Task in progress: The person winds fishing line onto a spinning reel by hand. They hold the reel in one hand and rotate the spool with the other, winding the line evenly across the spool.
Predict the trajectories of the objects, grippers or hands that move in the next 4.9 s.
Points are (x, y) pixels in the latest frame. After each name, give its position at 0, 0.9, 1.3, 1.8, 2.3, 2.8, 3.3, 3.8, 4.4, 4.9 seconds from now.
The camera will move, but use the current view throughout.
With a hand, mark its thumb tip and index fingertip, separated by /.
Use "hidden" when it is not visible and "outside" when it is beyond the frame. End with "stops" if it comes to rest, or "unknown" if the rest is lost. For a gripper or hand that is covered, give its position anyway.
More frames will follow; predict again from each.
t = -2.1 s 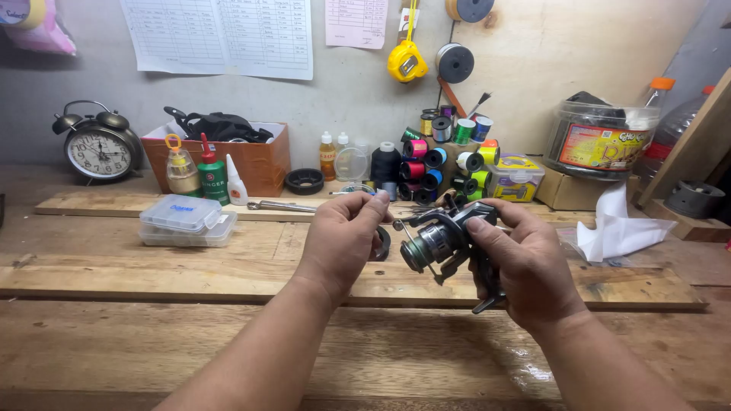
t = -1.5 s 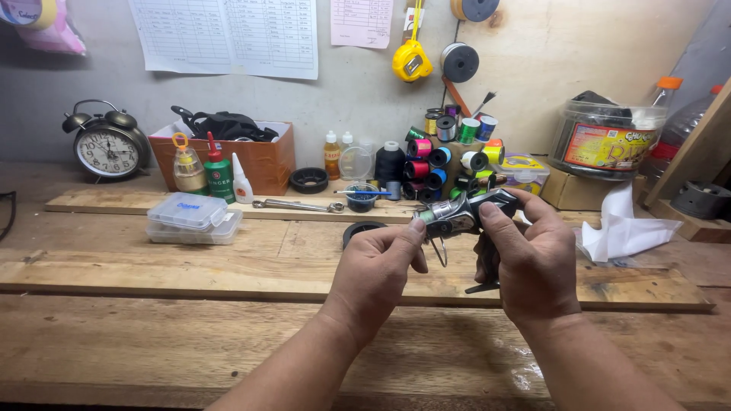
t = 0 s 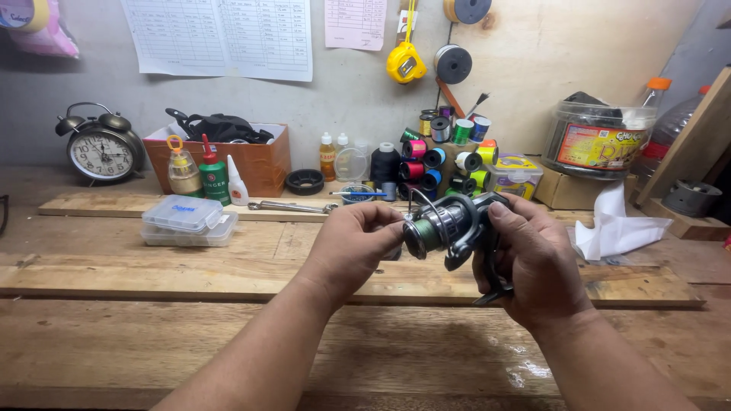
spinning fishing reel: (459, 226) (458, 226) (451, 235) (450, 227) (450, 233) stops
left hand: (413, 225)/(412, 221) (413, 228)/(409, 226) (401, 218)/(406, 209) (427, 241)/(416, 248) (424, 237)/(414, 227) (408, 248)/(401, 230) (417, 244)/(403, 235) (404, 247)/(399, 239) (410, 245)/(401, 239) (416, 253)/(402, 234)
right hand: (491, 208)/(479, 203) (493, 206)/(480, 204) (477, 216)/(472, 209) (478, 216)/(470, 218) (477, 222)/(467, 225) (468, 222)/(460, 224) (469, 221)/(460, 224) (465, 222)/(458, 223) (464, 225)/(459, 222) (471, 219)/(463, 221)

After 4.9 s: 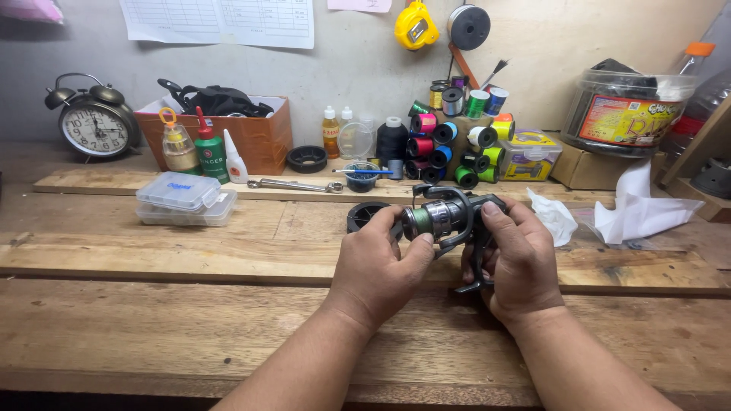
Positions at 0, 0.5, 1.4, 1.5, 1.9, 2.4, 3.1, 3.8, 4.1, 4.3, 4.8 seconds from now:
spinning fishing reel: (457, 217) (462, 214) (459, 209) (459, 208) (460, 211) (467, 211) (460, 230) (448, 225) (442, 207) (443, 210) (452, 226)
left hand: (425, 239)/(411, 218) (429, 242)/(419, 223) (426, 233)/(405, 208) (426, 231)/(405, 208) (428, 234)/(410, 210) (419, 230)/(418, 229) (408, 224)/(399, 231) (407, 220)/(384, 222) (395, 209)/(368, 208) (402, 214)/(375, 216) (409, 256)/(397, 262)
right hand: (486, 202)/(477, 204) (496, 198)/(481, 204) (484, 185)/(479, 197) (483, 184)/(478, 195) (485, 189)/(480, 197) (502, 191)/(489, 204) (496, 216)/(484, 201) (468, 216)/(470, 201) (464, 209)/(478, 187) (478, 204)/(463, 210) (477, 207)/(465, 203)

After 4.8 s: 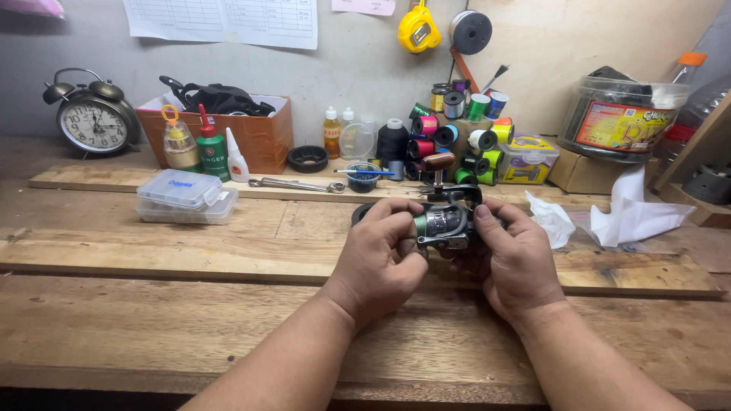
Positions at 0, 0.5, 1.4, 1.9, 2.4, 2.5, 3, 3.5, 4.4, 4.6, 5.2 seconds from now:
left hand: (413, 253)/(401, 258) (421, 228)/(393, 251) (425, 235)/(406, 248) (416, 221)/(407, 187) (420, 225)/(420, 207) (421, 226)/(420, 209) (419, 237)/(421, 203) (421, 231)/(417, 207) (420, 233)/(415, 220) (417, 232)/(416, 215) (441, 237)/(431, 227)
right hand: (478, 206)/(467, 202) (486, 211)/(477, 200) (499, 197)/(478, 207) (487, 199)/(471, 206) (477, 205)/(468, 209) (475, 203)/(467, 207) (479, 200)/(467, 208) (476, 200)/(465, 209) (467, 205)/(462, 206) (472, 203)/(461, 209) (499, 190)/(479, 214)

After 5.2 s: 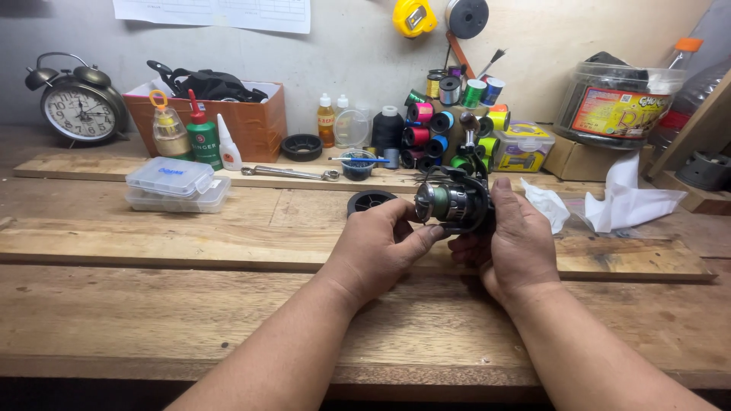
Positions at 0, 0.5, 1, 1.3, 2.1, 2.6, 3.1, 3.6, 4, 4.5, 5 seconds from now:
spinning fishing reel: (459, 203) (468, 205) (453, 192) (457, 188) (454, 212) (455, 201) (457, 193) (464, 190) (462, 196) (467, 188) (454, 198)
left hand: (441, 225)/(430, 215) (439, 227)/(431, 235) (422, 210)/(417, 226) (422, 208)/(419, 223) (404, 188)/(408, 203) (420, 186)/(420, 196) (423, 222)/(405, 192) (430, 214)/(426, 223) (406, 199)/(411, 201) (424, 225)/(414, 225) (393, 169)/(397, 185)
right hand: (500, 176)/(479, 202) (514, 180)/(492, 202) (495, 185)/(477, 208) (499, 177)/(484, 176) (482, 188)/(469, 190) (480, 172)/(470, 183) (484, 164)/(471, 188) (476, 170)/(482, 184) (488, 172)/(474, 184) (497, 163)/(482, 178) (483, 174)/(466, 182)

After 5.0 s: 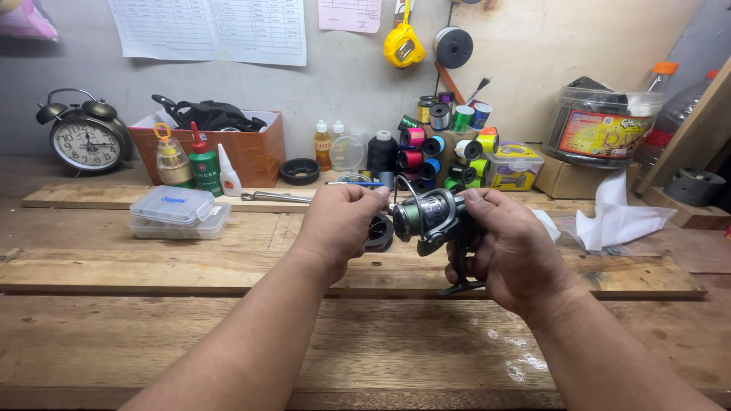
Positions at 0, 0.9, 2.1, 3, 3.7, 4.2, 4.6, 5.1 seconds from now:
spinning fishing reel: (442, 218) (432, 220) (449, 198) (445, 202) (446, 208) (448, 203) (453, 200) (450, 206)
black plastic fishing line spool: (373, 232) (373, 232) hidden (359, 216) (375, 226) (388, 233) stops
left hand: (383, 192)/(388, 206) (382, 166)/(391, 189) (402, 214)/(404, 224) (414, 237)/(409, 251) (398, 196)/(400, 210) (402, 185)/(389, 263) (413, 215)/(388, 256) (395, 195)/(397, 198)
right hand: (467, 196)/(453, 203) (448, 229)/(448, 192) (478, 182)/(467, 191) (471, 188)/(468, 196) (466, 193)/(470, 190) (471, 189)/(476, 183) (475, 191)/(483, 184) (484, 190)/(474, 192)

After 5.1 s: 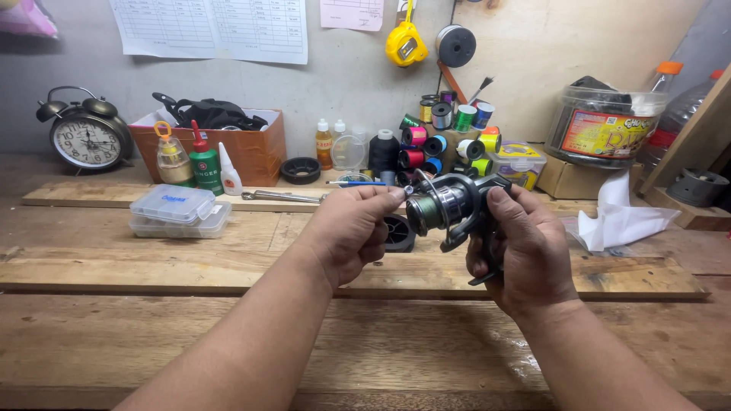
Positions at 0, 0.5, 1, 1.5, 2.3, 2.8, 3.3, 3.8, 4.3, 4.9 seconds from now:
spinning fishing reel: (459, 205) (460, 201) (455, 216) (457, 208) (454, 207) (465, 212) (463, 213) (468, 206) (467, 214) (470, 218)
left hand: (403, 194)/(405, 198) (438, 233)/(424, 234) (409, 193)/(415, 201) (412, 215)/(411, 216) (421, 235)/(411, 240) (432, 207)/(431, 215) (411, 211)/(413, 212) (446, 233)/(437, 237) (408, 191)/(414, 197) (407, 202)/(414, 196)
right hand: (494, 190)/(484, 192) (491, 188)/(487, 192) (483, 203)/(482, 207) (494, 190)/(487, 198) (483, 188)/(477, 199) (484, 200)/(483, 206) (494, 197)/(488, 201) (491, 190)/(492, 190) (491, 201)/(491, 199) (493, 200)/(490, 197)

